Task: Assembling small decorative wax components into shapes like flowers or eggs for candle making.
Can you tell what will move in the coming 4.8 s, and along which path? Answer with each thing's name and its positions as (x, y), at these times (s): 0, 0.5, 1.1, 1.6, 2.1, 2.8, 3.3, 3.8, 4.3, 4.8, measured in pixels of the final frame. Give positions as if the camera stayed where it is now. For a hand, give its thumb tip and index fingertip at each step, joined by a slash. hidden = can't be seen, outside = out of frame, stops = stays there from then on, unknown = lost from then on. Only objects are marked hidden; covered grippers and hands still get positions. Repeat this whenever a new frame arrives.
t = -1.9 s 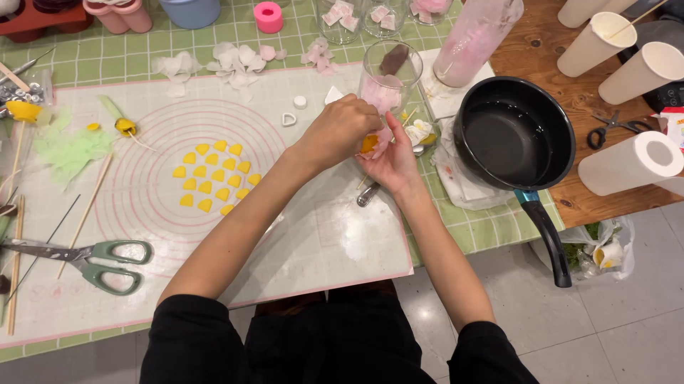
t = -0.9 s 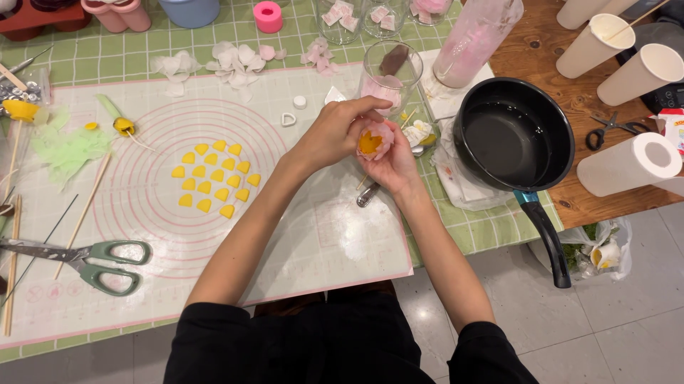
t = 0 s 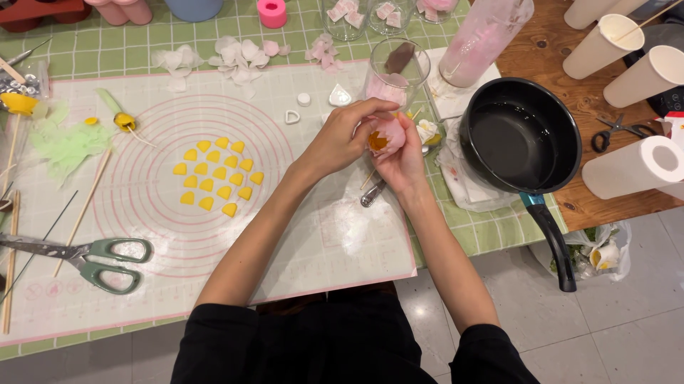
pink wax flower with yellow center: (384, 137) (388, 132) (389, 132) (390, 136) (392, 135) (374, 130) (369, 133) (373, 142) (363, 148) (363, 150)
left hand: (371, 122)/(394, 105) (389, 160)/(399, 111) (379, 157)/(397, 91) (382, 158)/(401, 86) (374, 151)/(379, 66) (371, 162)/(382, 91) (373, 164)/(375, 103) (372, 164)/(394, 100) (408, 72)/(414, 67) (393, 88)/(402, 75)
right hand: (403, 115)/(385, 113) (417, 110)/(379, 106) (405, 116)/(375, 111) (416, 110)/(378, 106) (411, 113)/(381, 115) (394, 113)/(360, 114) (389, 117)/(352, 116) (385, 122)/(353, 125) (380, 124)/(349, 124) (378, 128)/(349, 131)

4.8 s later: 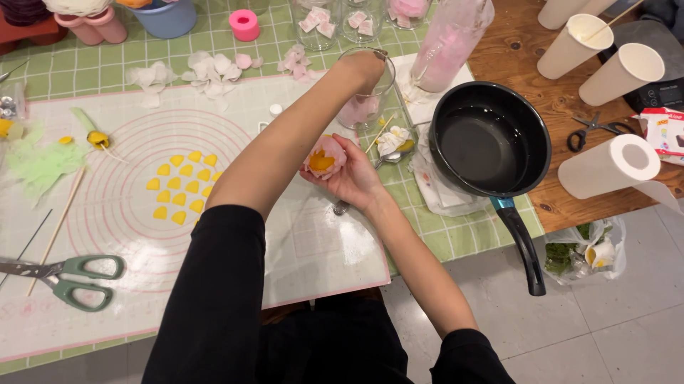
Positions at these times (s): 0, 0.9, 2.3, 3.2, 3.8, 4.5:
pink wax flower with yellow center: (323, 158) (335, 151) (334, 148) (341, 150) stops
thin pale pink wax petal: hidden (412, 69) (366, 97) (355, 126) (348, 143) (345, 144)
left hand: (359, 94)/(367, 80) (397, 66)/(422, 53) (371, 82)/(370, 76) (330, 148)/(341, 137) (326, 152)/(337, 142) (334, 149)/(339, 137)
right hand: (337, 135)/(309, 139) (348, 132)/(318, 138) (354, 123)/(324, 130) (356, 119)/(330, 122) (350, 124)/(333, 127) (348, 122)/(329, 125)

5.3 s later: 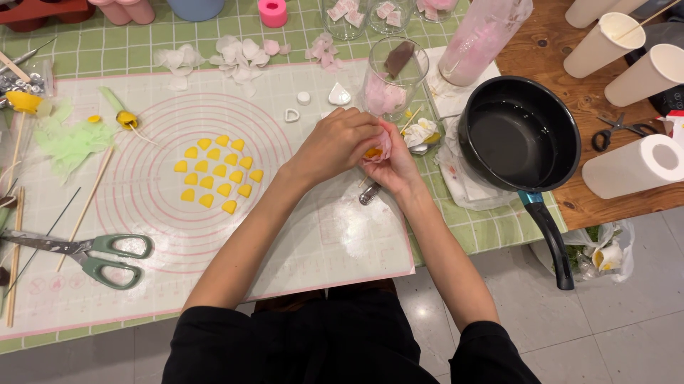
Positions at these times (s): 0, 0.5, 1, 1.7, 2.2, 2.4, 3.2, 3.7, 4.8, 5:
pink wax flower with yellow center: (375, 146) (383, 128) (386, 128) (385, 133) (385, 133) (384, 132) (374, 141) stops
left hand: (372, 145)/(376, 135) (374, 151)/(392, 100) (388, 158)/(390, 95) (390, 165)/(391, 108) (386, 163)/(393, 107) (381, 161)/(390, 106) (403, 95)/(396, 90) (396, 85)/(403, 85) (389, 58)/(399, 55) (384, 62)/(393, 63)
right hand: (383, 119)/(367, 121) (395, 113)/(366, 111) (406, 108)/(373, 112) (402, 117)/(373, 123) (399, 118)/(371, 120) (398, 118)/(370, 117) (388, 116)/(365, 123) stops

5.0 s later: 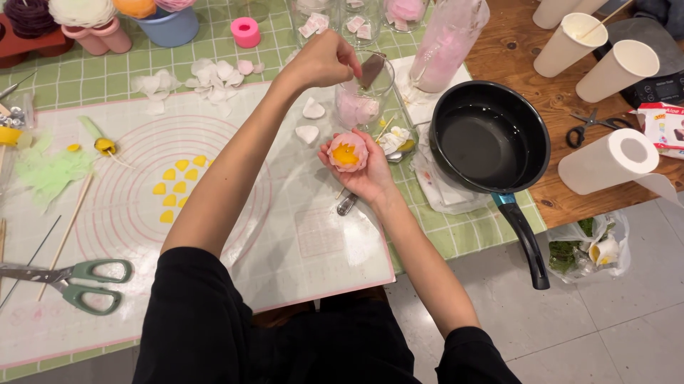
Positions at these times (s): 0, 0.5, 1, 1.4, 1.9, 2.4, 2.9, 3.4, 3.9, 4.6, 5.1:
thin pale pink wax petal: (349, 86) (354, 87) (382, 71) (427, 93) (467, 133) (428, 107) (382, 76) (362, 137) (362, 144) hidden hidden
left hand: (344, 75)/(354, 75) (354, 69)/(354, 71) (367, 72)/(382, 59) (425, 84)/(428, 78) (469, 118)/(479, 117) (464, 131)/(472, 127) (368, 63)/(377, 57) (347, 136)/(350, 131) (346, 157)/(357, 136) (338, 135)/(354, 124) (330, 128)/(349, 115)
right hand: (357, 129)/(337, 136) (356, 130)/(337, 136) (358, 132)/(339, 137) (356, 130)/(337, 135) (355, 128)/(334, 136) (356, 128)/(331, 137) (363, 124)/(345, 127) (370, 118)/(341, 122) (364, 122)/(347, 125) (360, 128)/(348, 127) (358, 126)/(342, 127)

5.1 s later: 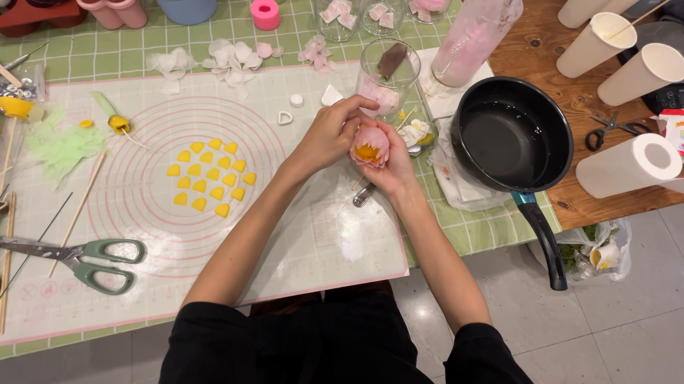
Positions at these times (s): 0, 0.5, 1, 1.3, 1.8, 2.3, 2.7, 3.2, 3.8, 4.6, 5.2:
pink wax flower with yellow center: (369, 147) (376, 139) (346, 114) (333, 114) (338, 128) (343, 131) (334, 141) (293, 65) (296, 64) (288, 63) (288, 63)
left hand: (353, 120)/(374, 107) (360, 125)/(372, 111) (326, 120)/(329, 93) (313, 139)/(310, 98) (323, 155)/(312, 113) (330, 158)/(316, 112) (329, 172)/(319, 105) (306, 88)/(275, 25) (303, 79)/(285, 36) (332, 133)/(339, 114) (344, 140)/(330, 115)
right hand: (379, 119)/(363, 120) (384, 115)/(367, 114) (359, 100)/(333, 101) (344, 94)/(316, 105) (341, 108)/(327, 111) (345, 113)/(328, 117) (337, 120)/(323, 121) (352, 98)/(324, 102) (386, 85)/(381, 84) (400, 151)/(402, 149) (385, 157)/(383, 152)

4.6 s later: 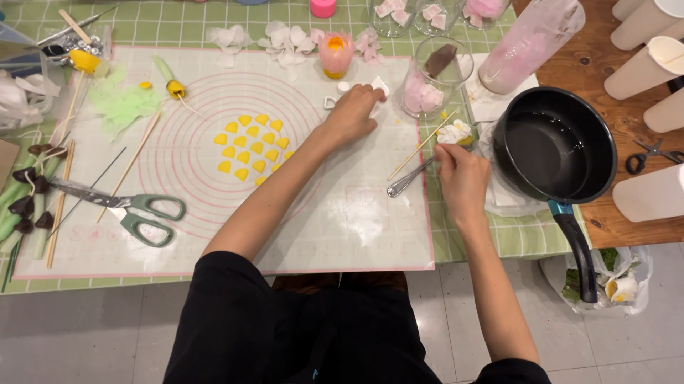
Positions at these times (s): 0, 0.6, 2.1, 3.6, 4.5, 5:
white petal-shaped mold: (370, 116) (367, 118) (342, 135) (341, 142) stops
left hand: (370, 124)/(379, 106) (385, 130)/(375, 104) (207, 177)/(202, 153) (215, 177)/(214, 176) (217, 179)/(219, 174) (220, 175)/(211, 171)
right hand: (438, 149)/(439, 147) (422, 153)/(421, 147) (357, 116)/(333, 119) (355, 127)/(336, 127) stops

